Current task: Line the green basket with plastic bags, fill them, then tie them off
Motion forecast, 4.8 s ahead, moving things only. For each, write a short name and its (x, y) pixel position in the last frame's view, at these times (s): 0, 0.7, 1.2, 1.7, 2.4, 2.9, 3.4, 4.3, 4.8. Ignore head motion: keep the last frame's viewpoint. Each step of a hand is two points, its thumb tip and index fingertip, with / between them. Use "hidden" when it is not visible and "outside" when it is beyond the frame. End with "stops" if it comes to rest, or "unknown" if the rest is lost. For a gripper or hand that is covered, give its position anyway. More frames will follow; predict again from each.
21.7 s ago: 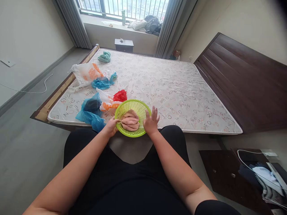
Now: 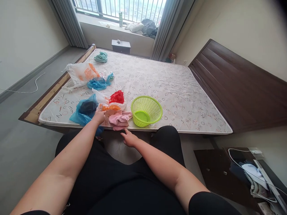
white plastic bag with orange print: (110, 106) (107, 108) (95, 107) (89, 102) (102, 106) (125, 107) (127, 117) (134, 111) (133, 111)
red plastic bag: (117, 97) (117, 97) (115, 106) (128, 102) stops
left hand: (106, 116)/(107, 112) (96, 108)/(93, 107) (75, 105)/(76, 105) (64, 105)/(70, 100) (70, 104)/(89, 100) (105, 109)/(98, 105) (118, 116)/(121, 114) (113, 112)/(113, 110) (114, 113)/(111, 109)
right hand: (124, 143)/(120, 135) (125, 143)/(122, 137) (125, 145)/(124, 139) (122, 137)/(120, 129) (122, 124)/(121, 119) (139, 116)/(140, 112) (143, 118)/(141, 113) (152, 111)/(153, 108) (149, 115)/(152, 107)

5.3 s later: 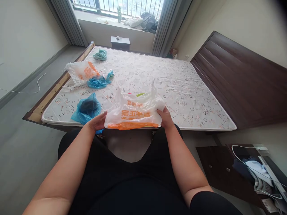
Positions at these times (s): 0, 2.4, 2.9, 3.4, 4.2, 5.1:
white plastic bag with orange print: (134, 112) (133, 130) (135, 131) (129, 132) (132, 132) (133, 128)
left hand: (110, 112)/(117, 115) (128, 122)/(130, 120) (131, 125)/(132, 125) unknown

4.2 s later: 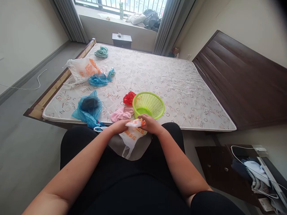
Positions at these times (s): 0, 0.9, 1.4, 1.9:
right hand: (140, 126)/(137, 120) (147, 121)/(143, 113) (139, 126)/(138, 120) (143, 126)/(142, 126)

